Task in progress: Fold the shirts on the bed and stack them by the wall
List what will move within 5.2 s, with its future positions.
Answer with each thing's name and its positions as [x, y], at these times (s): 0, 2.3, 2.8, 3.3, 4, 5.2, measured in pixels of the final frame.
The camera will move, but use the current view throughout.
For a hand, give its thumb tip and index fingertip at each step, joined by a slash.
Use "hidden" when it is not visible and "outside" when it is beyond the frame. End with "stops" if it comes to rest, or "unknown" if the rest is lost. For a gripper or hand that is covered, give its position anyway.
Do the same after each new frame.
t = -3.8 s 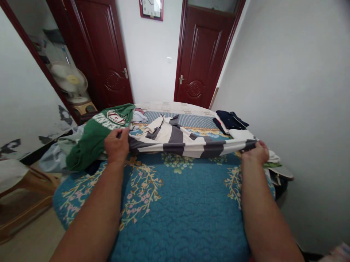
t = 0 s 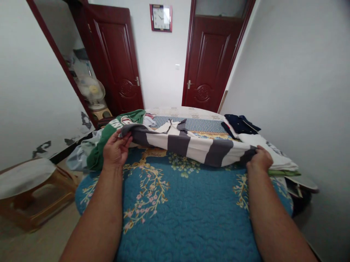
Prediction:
right hand: [254, 149]/[254, 145] [250, 157]/[246, 157] [262, 168]/[259, 168] [265, 177]/[261, 174] [262, 179]/[259, 176] [213, 176]/[208, 172]

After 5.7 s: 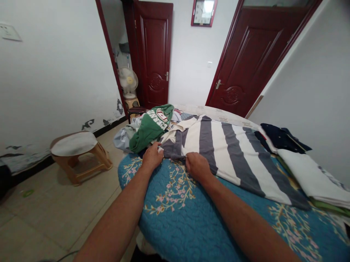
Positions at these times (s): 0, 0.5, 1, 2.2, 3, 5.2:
grey and white striped shirt: [220, 148] [218, 147] [218, 146] [219, 149] [220, 155] [208, 149]
left hand: [162, 149]/[161, 144] [165, 145]/[163, 147] [164, 142]/[161, 144] [177, 144]/[171, 146] [161, 153]/[164, 149] unknown
right hand: [189, 157]/[188, 158] [207, 145]/[205, 147] [221, 164]/[218, 157] [291, 199]/[286, 193] [323, 214]/[317, 205] [303, 198]/[307, 202]

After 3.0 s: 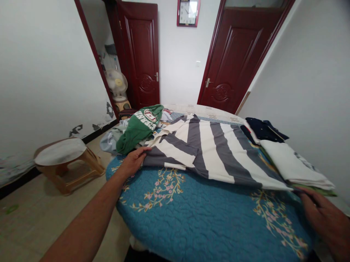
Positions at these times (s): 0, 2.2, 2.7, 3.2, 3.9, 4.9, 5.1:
grey and white striped shirt: [207, 150] [197, 146] [197, 145] [200, 147] [199, 151] [199, 154] [199, 154]
right hand: [298, 195]/[293, 188] [282, 182]/[285, 186] [285, 186]/[290, 191] [211, 155]/[211, 148] [249, 160]/[249, 161] [250, 161]/[250, 158] [250, 161]/[249, 158]

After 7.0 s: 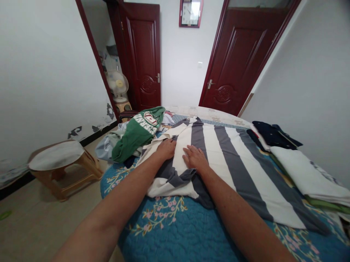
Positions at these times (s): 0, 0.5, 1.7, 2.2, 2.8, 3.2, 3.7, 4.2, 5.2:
grey and white striped shirt: [208, 160] [206, 161] [204, 158] [198, 156] [197, 157] [197, 158] [197, 159] [196, 160] [198, 156]
left hand: [174, 146]/[176, 144] [169, 134]/[172, 130] [177, 153]/[172, 144] [173, 151]/[167, 142] [172, 150]/[166, 142] [171, 151]/[165, 142] [171, 152]/[165, 143] [171, 153]/[165, 143] [173, 151]/[167, 142]
right hand: [184, 156]/[183, 149] [184, 156]/[183, 149] [184, 155]/[184, 147] [232, 153]/[234, 147] [260, 153]/[264, 154] [258, 146]/[259, 148] [256, 143]/[255, 143] [242, 142]/[247, 140] [237, 155]/[241, 150]

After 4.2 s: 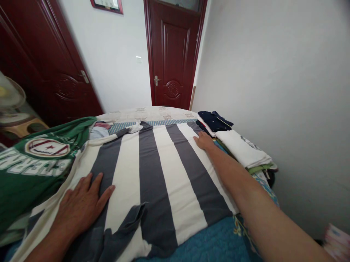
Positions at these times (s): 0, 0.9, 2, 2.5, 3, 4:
grey and white striped shirt: [153, 178] [152, 173] [152, 169] [157, 175] [163, 182] [156, 181]
right hand: [195, 137]/[199, 133] [192, 154]/[195, 146] [221, 170]/[226, 160] [231, 182]/[231, 170] unknown

